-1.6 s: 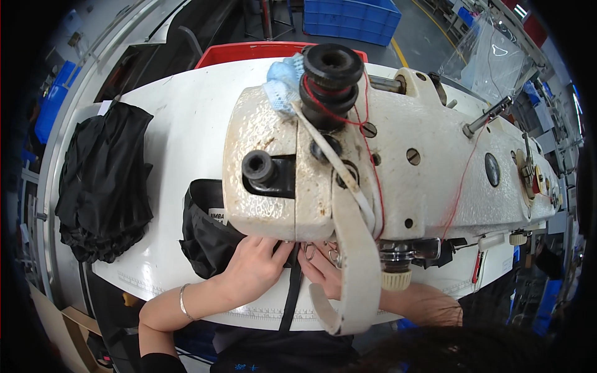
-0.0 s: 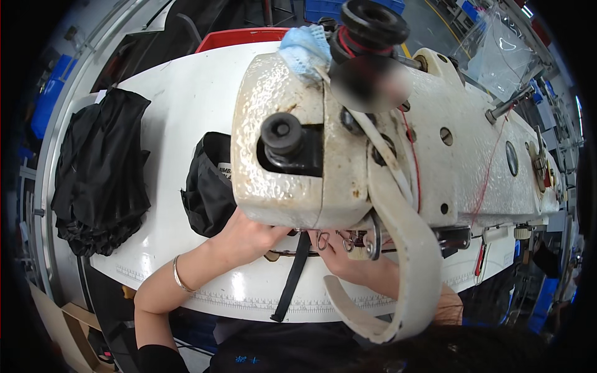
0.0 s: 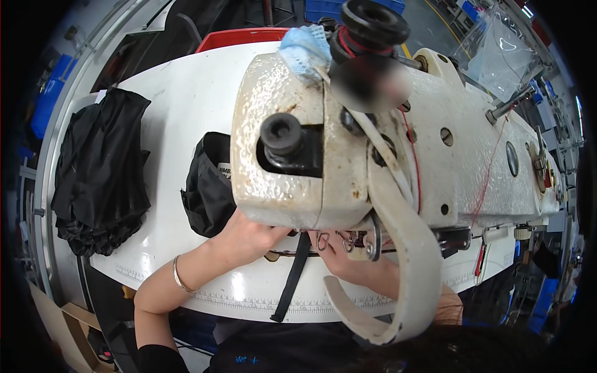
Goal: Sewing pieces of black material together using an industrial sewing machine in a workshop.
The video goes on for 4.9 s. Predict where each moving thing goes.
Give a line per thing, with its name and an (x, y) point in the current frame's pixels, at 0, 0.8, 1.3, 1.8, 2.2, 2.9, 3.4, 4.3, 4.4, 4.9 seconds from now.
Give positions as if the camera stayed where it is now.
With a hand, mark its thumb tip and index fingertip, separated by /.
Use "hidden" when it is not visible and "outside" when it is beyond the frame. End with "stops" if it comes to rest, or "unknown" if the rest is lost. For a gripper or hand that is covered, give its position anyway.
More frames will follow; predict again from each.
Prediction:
black fabric pouch with white label: (213, 186) (221, 183) (225, 188) (234, 200) (222, 200) (209, 228) (211, 187) (256, 239) (250, 232) (255, 243)
narrow black fabric strip: (294, 275) (296, 271) (295, 268) (296, 263) (292, 270) (300, 286) (299, 265) (306, 264) (306, 262) (310, 251)
left hand: (281, 234)/(293, 220) (280, 226)/(293, 212) (282, 236)/(297, 216) (278, 247)/(283, 230) (277, 237)/(294, 222) (281, 266)/(298, 246) (282, 234)/(290, 227) (265, 314)/(279, 308) (245, 290)/(264, 281) (284, 312)/(289, 302)
right hand: (319, 257)/(303, 237) (334, 237)/(317, 219) (339, 238)/(328, 220) (335, 240)/(317, 224) (318, 248)/(312, 240) (319, 273)/(305, 260) (334, 238)/(318, 227) (318, 315)/(310, 307) (319, 315)/(310, 305) (322, 317)/(315, 304)

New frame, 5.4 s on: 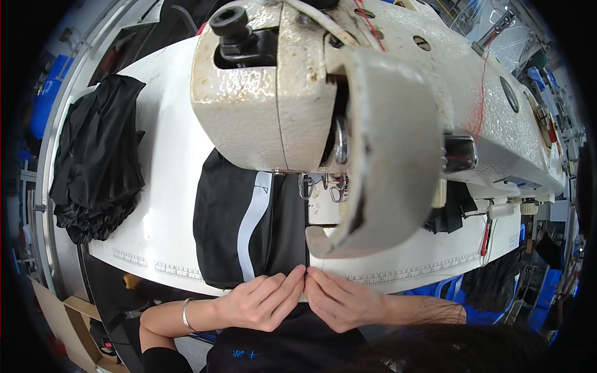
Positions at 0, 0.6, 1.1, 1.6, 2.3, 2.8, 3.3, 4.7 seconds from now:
black fabric pouch with white label: (248, 222) (249, 224) (218, 209) (218, 197) hidden hidden (209, 157) (260, 240)
left hand: (283, 288)/(292, 277) (285, 289)/(294, 276) (280, 243)/(294, 224) (271, 211)/(282, 203) (267, 230)/(284, 216) (272, 231)/(289, 214) (272, 228)/(293, 209) (296, 350)/(311, 340)
right hand: (322, 302)/(316, 283) (322, 303)/(316, 282) (319, 259)/(312, 250) (313, 231)/(308, 224) (326, 232)/(324, 226) (329, 240)/(328, 230) (338, 217)/(329, 203) (259, 242)/(251, 243)

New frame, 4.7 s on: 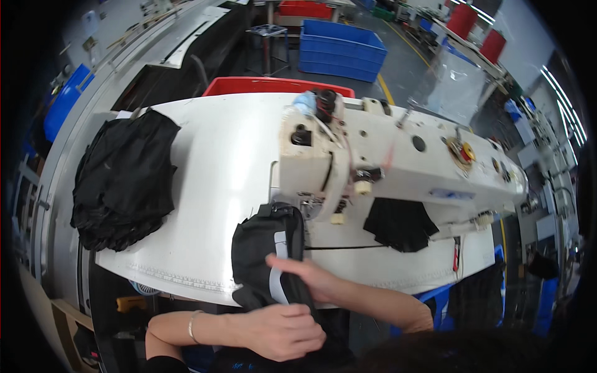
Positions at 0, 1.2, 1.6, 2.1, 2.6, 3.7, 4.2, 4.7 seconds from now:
black fabric pouch with white label: hidden hidden (128, 170) (131, 163) (187, 207) (189, 278) (199, 254) (255, 241)
left hand: (297, 351)/(310, 340) (276, 284)/(272, 285) (124, 208)/(125, 191) (129, 195)/(117, 160) (137, 181)/(137, 177) (178, 267)/(168, 233) (195, 211)/(192, 203) (277, 191)/(284, 179)
right hand: (271, 258)/(261, 262) (426, 307)/(426, 312) (298, 295)/(298, 290) (142, 147)/(142, 153) (216, 246)/(186, 229) (219, 257)/(205, 249) (227, 262)/(213, 243) (293, 292)/(272, 270)

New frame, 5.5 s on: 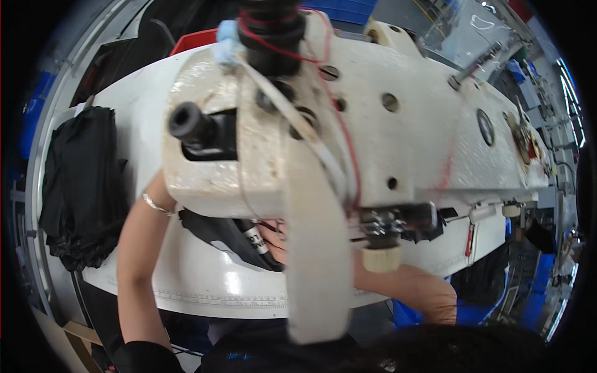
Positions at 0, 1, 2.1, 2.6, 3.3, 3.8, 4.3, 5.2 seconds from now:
black fabric pouch with white label: (233, 238) (229, 222) (229, 222) (229, 222) (229, 222) (206, 194) (194, 190) (178, 182)
narrow black fabric strip: hidden hidden (273, 322) (284, 332) outside (298, 306) (291, 273) (287, 280)
left hand: (243, 124)/(241, 125) (289, 325)/(306, 318) (266, 319)/(279, 303) (247, 326)/(249, 324) outside (233, 243)/(229, 215) (268, 237)/(276, 221) (251, 227)/(266, 209)
right hand: (286, 263)/(267, 241) (413, 168)/(412, 151) (289, 321)/(289, 316) (317, 332)/(321, 329) outside/(262, 368) (299, 324)/(279, 301) (310, 231)/(299, 222) (288, 270)/(273, 247)

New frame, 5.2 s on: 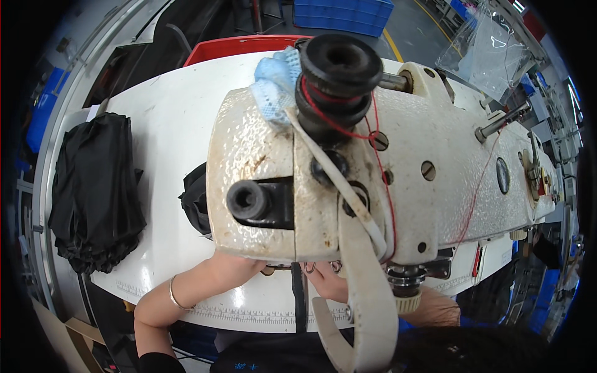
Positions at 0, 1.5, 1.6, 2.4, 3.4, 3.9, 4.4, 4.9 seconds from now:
black fabric pouch with white label: (196, 200) (200, 208) (200, 208) (205, 194) (224, 214) (214, 222) (203, 240) (197, 241)
narrow black fabric strip: (299, 297) (299, 297) (299, 297) (301, 290) (301, 284) (301, 293) (301, 303) (301, 305)
left hand: (267, 245)/(284, 230) (273, 258)/(290, 247) (273, 257)/(290, 246) (279, 254)/(295, 230) (260, 274)/(272, 249) (277, 267)/(285, 255) (271, 280)/(287, 264) (277, 277)/(292, 262)
right hand: (301, 287)/(287, 265) (326, 263)/(311, 249) (326, 263)/(311, 248) (308, 262)/(296, 249) (330, 243)/(318, 228) (313, 264)/(304, 253) (326, 282)/(323, 279) (313, 289)/(300, 277)

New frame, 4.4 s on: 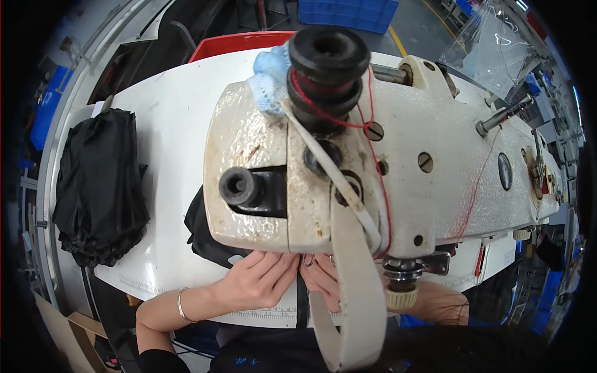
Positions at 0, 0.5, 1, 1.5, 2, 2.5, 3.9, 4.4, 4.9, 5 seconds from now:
black fabric pouch with white label: (205, 233) (199, 235) (216, 210) (253, 256) (254, 258) (251, 264) (261, 255) (259, 254) hidden hidden
narrow black fabric strip: (302, 298) (302, 300) (302, 281) (308, 282) (305, 273) (303, 268) (304, 266) (303, 266) (310, 284) (311, 286)
left hand: (273, 275)/(289, 259) (279, 272)/(294, 256) (277, 270)/(281, 259) (270, 328)/(274, 318) (225, 300)/(235, 285) (258, 326)/(273, 314) (283, 325)/(293, 313) (281, 301)/(296, 283) (273, 249)/(286, 235) (269, 250)/(281, 235)
right hand: (327, 278)/(325, 275) (314, 285)/(302, 272) (321, 277)/(303, 266) (304, 344)/(300, 316) (315, 339)/(309, 324) (316, 336)/(309, 323) (315, 339)/(307, 328) (317, 323)/(309, 302) (318, 269)/(305, 254) (315, 271)/(307, 252)

